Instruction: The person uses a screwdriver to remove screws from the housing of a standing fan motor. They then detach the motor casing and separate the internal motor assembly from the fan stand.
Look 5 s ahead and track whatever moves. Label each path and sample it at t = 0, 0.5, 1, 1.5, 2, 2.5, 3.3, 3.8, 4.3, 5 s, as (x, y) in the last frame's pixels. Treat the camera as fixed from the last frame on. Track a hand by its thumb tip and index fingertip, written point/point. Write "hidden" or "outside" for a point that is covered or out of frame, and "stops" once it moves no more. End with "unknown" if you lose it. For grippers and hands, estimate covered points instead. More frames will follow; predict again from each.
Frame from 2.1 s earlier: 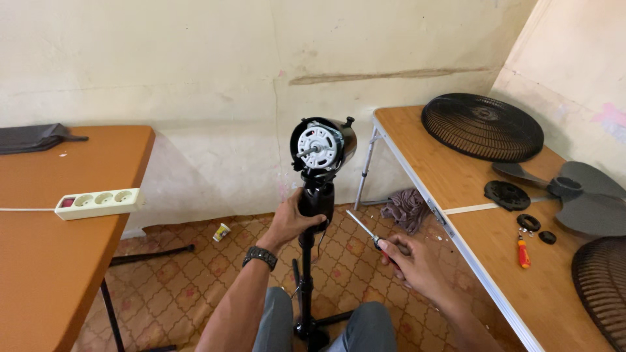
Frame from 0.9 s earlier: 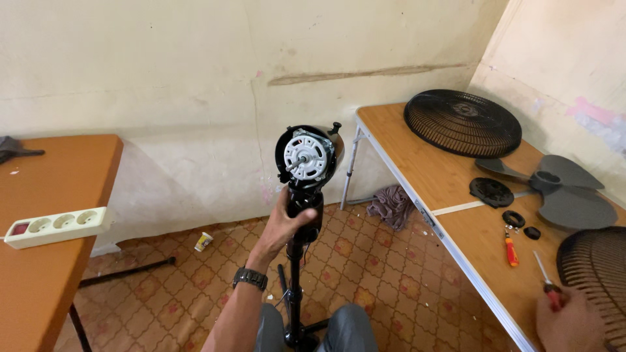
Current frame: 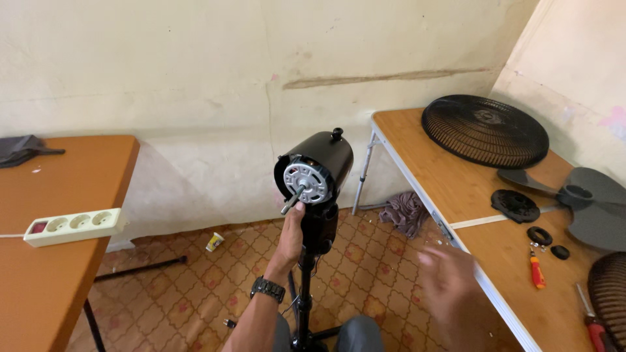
left hand: (299, 203)/(312, 200) (293, 198)/(315, 201) (302, 198)/(319, 201) (294, 204)/(307, 203) (296, 205)/(313, 202) (300, 209)/(317, 207) (307, 208)/(318, 213) (301, 202)/(311, 198) (296, 207)/(304, 205) (311, 203)/(309, 191)
right hand: (427, 265)/(430, 258) (327, 203)/(334, 190) (333, 208)/(338, 201) (326, 207)/(331, 198) (332, 197)/(337, 174) (360, 173)/(331, 167) (359, 175)/(335, 168) (349, 193)/(334, 185) (336, 197)/(323, 189) (341, 186)/(325, 180)

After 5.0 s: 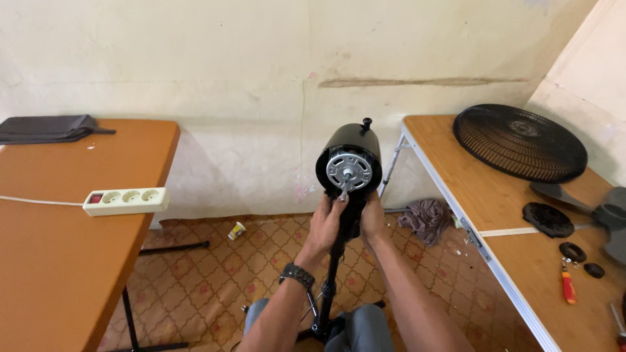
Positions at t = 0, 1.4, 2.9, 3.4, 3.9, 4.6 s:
left hand: (341, 197)/(338, 186) (337, 193)/(340, 190) (357, 208)/(315, 153) (348, 216)/(337, 189) (375, 202)/(330, 162) (370, 189)/(337, 174)
right hand: (370, 183)/(353, 177) (360, 205)/(362, 191) (382, 168)/(373, 162) (385, 167)/(365, 156) (375, 131)/(373, 107) (386, 128)/(371, 106)

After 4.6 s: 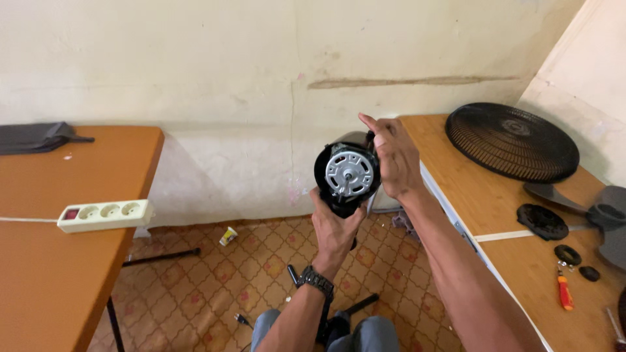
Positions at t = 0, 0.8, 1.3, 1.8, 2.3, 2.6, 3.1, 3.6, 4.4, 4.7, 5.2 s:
black motor casing: (350, 153) (357, 157) (369, 161) (376, 152) (377, 154) (377, 153) (378, 151) (379, 152) (383, 154) (385, 151) (378, 150)
black fan stand with silver motor: (341, 218) (340, 219) (351, 221) (353, 215) (354, 219) (353, 219) (352, 222) stops
left hand: (363, 201)/(329, 185) (361, 202)/(332, 183) (381, 212)/(342, 185) (337, 184)/(351, 173) (340, 183)/(352, 175) (341, 185)/(352, 178) (344, 186)/(351, 177) (343, 187)/(350, 178) (349, 182)/(350, 163) (350, 182)/(349, 160) (346, 186)/(359, 181)
right hand: (380, 139)/(364, 115) (393, 135)/(358, 141) (402, 138)/(378, 138) (390, 186)/(406, 141) (373, 196)/(404, 150) (373, 200)/(404, 150) (375, 199)/(409, 144) (375, 200)/(413, 141) (379, 203)/(419, 139) (382, 202)/(418, 137) (380, 199)/(395, 160)

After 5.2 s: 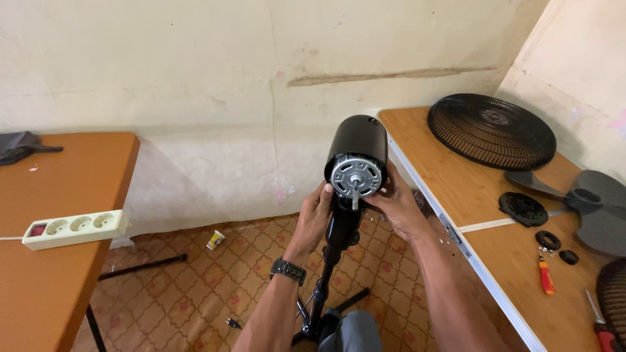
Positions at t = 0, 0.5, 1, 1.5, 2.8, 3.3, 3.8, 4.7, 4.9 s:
black motor casing: (358, 149) (357, 149) (351, 137) (350, 137) (515, 229) (517, 236) (518, 241) stops
black fan stand with silver motor: (342, 223) (342, 229) (338, 231) (335, 234) (342, 215) (344, 220) (345, 227) (344, 234) (349, 236)
left hand: (329, 187)/(342, 181) (330, 186)/(334, 172) (319, 179)/(323, 171) (319, 175)/(321, 160) (364, 222)/(329, 210) (350, 228)/(341, 204) (354, 233)/(340, 210) (341, 243)/(322, 231) (346, 247)/(327, 234)
right hand: (364, 198)/(378, 158) (367, 197)/(371, 166) (369, 207)/(383, 141) (383, 136)/(355, 146) (480, 239)/(545, 239) (480, 242)/(562, 249) (357, 242)/(379, 221) (330, 245)/(345, 232) (340, 251)/(344, 236)

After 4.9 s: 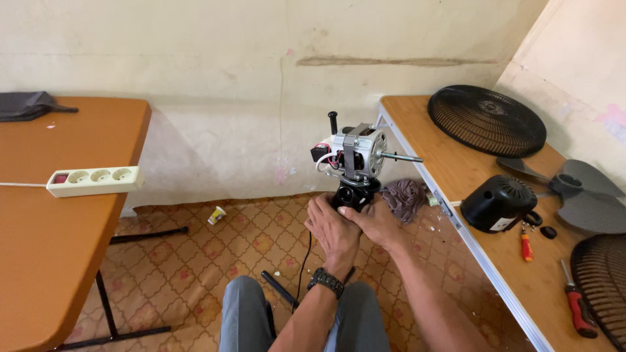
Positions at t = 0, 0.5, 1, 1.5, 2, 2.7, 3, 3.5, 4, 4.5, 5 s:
black fan stand with silver motor: (351, 198) (348, 198) (347, 201) (348, 201) (348, 197) (346, 201) (346, 201) (337, 195) (312, 184) (317, 183) (317, 186)
left hand: (348, 208)/(331, 196) (356, 206)/(328, 195) (358, 214)/(332, 187) (358, 215)/(331, 186) (347, 216)/(342, 186) (355, 223)/(346, 189) (351, 227)/(349, 191) (343, 220)/(333, 186) (319, 206)/(309, 174) (286, 114)/(294, 112) (320, 108)/(321, 109)
right hand: (342, 211)/(346, 200) (344, 214)/(339, 191) (341, 209)/(355, 177) (342, 207)/(356, 175) (332, 199)/(361, 189) (328, 207)/(342, 188) (326, 206)/(340, 188) (319, 201)/(335, 183) (297, 191)/(314, 173) (311, 183)/(320, 167) (347, 153)/(336, 148)

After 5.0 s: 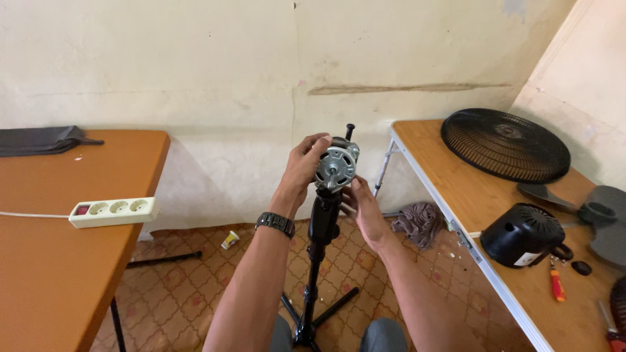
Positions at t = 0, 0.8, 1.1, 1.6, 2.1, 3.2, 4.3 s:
black fan stand with silver motor: (325, 215) (322, 216) (322, 218) (328, 212) (334, 206) (332, 191) (336, 194)
left hand: (326, 138)/(329, 137) (305, 144)/(322, 134) (300, 147)/(320, 134) (309, 178)/(306, 155) (323, 187)/(302, 160) (329, 195)/(314, 176) (325, 203)/(317, 180)
right hand: (355, 181)/(344, 174) (349, 169)/(347, 147) (362, 167)/(348, 147) (361, 169)/(355, 147) (355, 179)/(334, 171) (330, 186)/(340, 166) (330, 194)/(349, 169)

